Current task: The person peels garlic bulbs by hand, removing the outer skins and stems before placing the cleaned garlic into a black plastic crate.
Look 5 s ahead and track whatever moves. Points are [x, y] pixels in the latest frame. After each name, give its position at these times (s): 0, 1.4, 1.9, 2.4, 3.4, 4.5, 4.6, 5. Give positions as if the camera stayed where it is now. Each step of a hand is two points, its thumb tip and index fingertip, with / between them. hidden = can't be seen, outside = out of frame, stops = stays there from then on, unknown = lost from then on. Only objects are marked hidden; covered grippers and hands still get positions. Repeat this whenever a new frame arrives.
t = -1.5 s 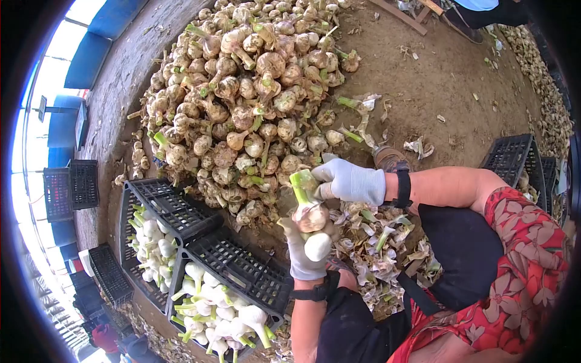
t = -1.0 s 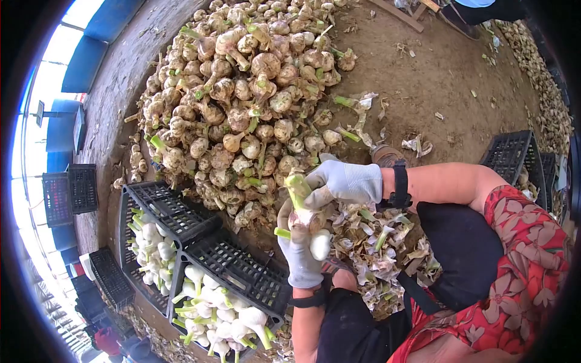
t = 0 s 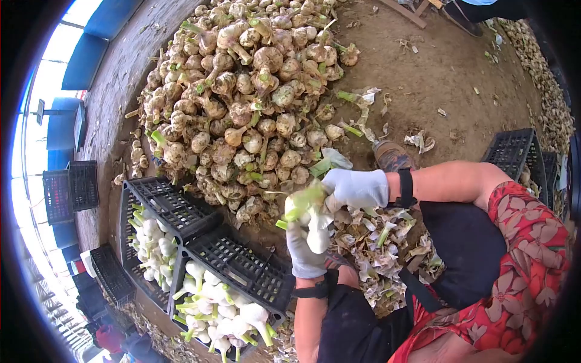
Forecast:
small white garlic bulb: [318, 240] [333, 259] [328, 233] [314, 245] hidden hidden hidden hidden
large garlic bulb with green stem: [307, 209] [340, 232] [316, 196] [299, 220] hidden hidden hidden hidden
left hand: [290, 220]/[299, 199] [327, 233]/[343, 219] [298, 210]/[315, 196] [274, 221]/[294, 197] [197, 323]/[177, 327] [329, 205]/[321, 195] [339, 205]/[327, 195] [326, 206]/[317, 197]
right hand: [320, 214]/[319, 216] [348, 213]/[341, 209] [332, 211]/[324, 204] [348, 168]/[344, 173] [349, 235]/[340, 225] [336, 179]/[337, 181] [334, 167]/[333, 170] [329, 191]/[334, 192]

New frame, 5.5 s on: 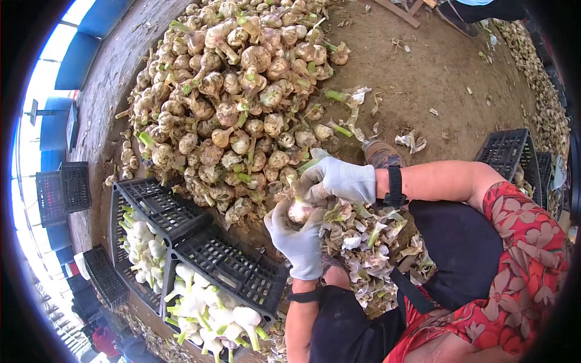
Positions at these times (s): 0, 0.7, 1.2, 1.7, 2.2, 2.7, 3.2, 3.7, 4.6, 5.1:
garlic bulb with green stem: [300, 210] [301, 211] [302, 214] [294, 206] [300, 220] [308, 230] [302, 204] [287, 224] [304, 218] [305, 229]
left hand: [318, 209]/[291, 201] [316, 215]/[293, 200] [303, 214]/[298, 199] [290, 205]/[282, 195] [274, 210]/[300, 198] [285, 221]/[306, 208] [294, 212]/[293, 190] [267, 220]/[269, 197] [289, 223]/[282, 194] [286, 210]/[294, 199]
right hand: [304, 199]/[304, 197] [310, 197]/[302, 190] [313, 199]/[311, 191] [310, 196]/[309, 193] [315, 209]/[310, 216] [346, 186]/[331, 177] [318, 203]/[300, 191] [339, 213]/[328, 199] [325, 184]/[327, 179] [330, 228]/[315, 224]

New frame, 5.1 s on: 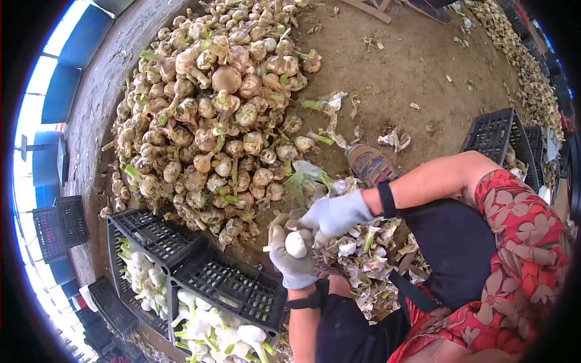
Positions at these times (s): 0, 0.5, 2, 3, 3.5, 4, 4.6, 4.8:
garlic bulb with green stem: [295, 244] [308, 243] [302, 250] [290, 250] [295, 248] [300, 257] [316, 252] [311, 245]
garlic bulb with long stem: [303, 143] [302, 146] [280, 226] [280, 221] [280, 227] [291, 229] [314, 226] [301, 219]
left hand: [273, 228]/[281, 216] [295, 229]/[291, 217] [282, 234]/[278, 217] [292, 224]/[262, 216] [261, 230]/[276, 216] [285, 243]/[293, 227] [315, 234]/[306, 214] [304, 226]/[291, 213]
right hand: [320, 240]/[304, 238] [307, 151]/[301, 143] [283, 214]/[281, 212] [289, 206]/[295, 200] [290, 228]/[281, 221] [284, 199]/[283, 201] [330, 214]/[302, 204] [322, 223]/[296, 211]

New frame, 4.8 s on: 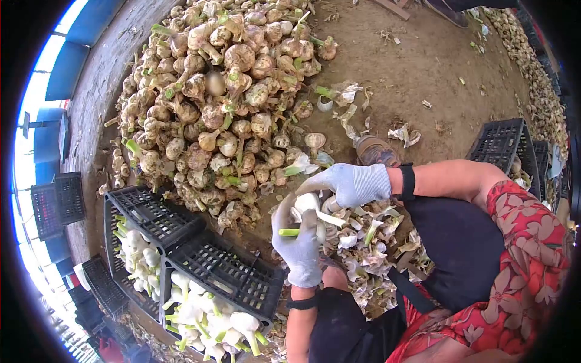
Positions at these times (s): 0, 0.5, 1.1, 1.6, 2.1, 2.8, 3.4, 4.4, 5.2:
garlic bulb with green stem: [315, 233] [297, 235] [303, 247] [302, 231] [315, 242] [315, 246] [318, 242] [311, 247] [310, 246]
garlic bulb with long stem: [308, 205] [315, 208] [301, 192] [305, 204] [305, 215] [305, 217] [310, 207] [302, 216] [302, 215]
left hand: [310, 213]/[296, 198] [299, 215]/[298, 205] [297, 219]/[301, 199] [312, 217]/[298, 199] [311, 220]/[304, 209] [313, 225]/[307, 217] [317, 219]/[302, 202] [308, 226]/[298, 216] [308, 226]/[292, 210]
right hand: [328, 212]/[302, 196] [328, 209]/[311, 197] [316, 196]/[301, 183] [312, 219]/[302, 189] [317, 212]/[310, 201] [321, 217]/[318, 210] [309, 175]/[307, 173] [311, 216]/[302, 209] [305, 196]/[299, 189]

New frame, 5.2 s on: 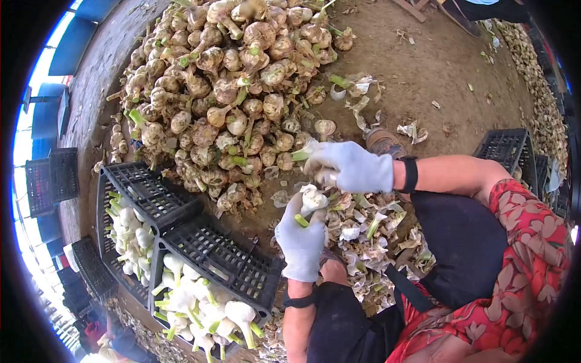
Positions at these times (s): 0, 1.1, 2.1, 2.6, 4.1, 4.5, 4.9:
garlic bulb with long stem: [312, 200] [308, 192] [345, 189] [339, 185] hidden hidden hidden
left hand: [318, 211]/[302, 194] [313, 202]/[298, 187] [328, 197]/[329, 187] [324, 201]/[317, 191] [149, 223]/[161, 203] [290, 169]/[278, 150] [289, 174]/[277, 159]
right hand: [318, 178]/[312, 172] [321, 207]/[300, 178] [354, 221]/[338, 196] [343, 209]/[313, 169] [337, 146]/[327, 145] [359, 128]/[352, 126] [347, 185]/[339, 166]

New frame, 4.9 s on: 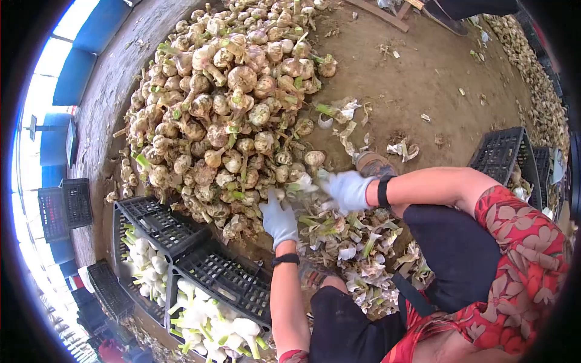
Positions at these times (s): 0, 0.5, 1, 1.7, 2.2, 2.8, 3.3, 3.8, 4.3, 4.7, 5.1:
garlic bulb with short stem: hidden [265, 226] [279, 231] [290, 231] [289, 226] [282, 220] [281, 224] [274, 233] [289, 241] [270, 227] [281, 236]
left hand: [284, 203]/[272, 191] [268, 228]/[251, 217] [294, 235]/[267, 224] [304, 237]/[278, 218] [306, 232]/[276, 215] [265, 222]/[276, 206] [256, 230]/[272, 211] [260, 241]/[270, 219] [273, 243]/[277, 218] [259, 240]/[268, 217] [253, 241]/[261, 221]
right hand: [337, 211]/[329, 193] [290, 225]/[293, 210] [272, 233]/[280, 221] [283, 221]/[291, 219] [295, 216]/[286, 207] [295, 207]/[288, 201] [296, 217]/[285, 212] [290, 221]/[285, 226] [285, 195]/[280, 187] [279, 226]/[278, 217] [284, 176]/[281, 182]

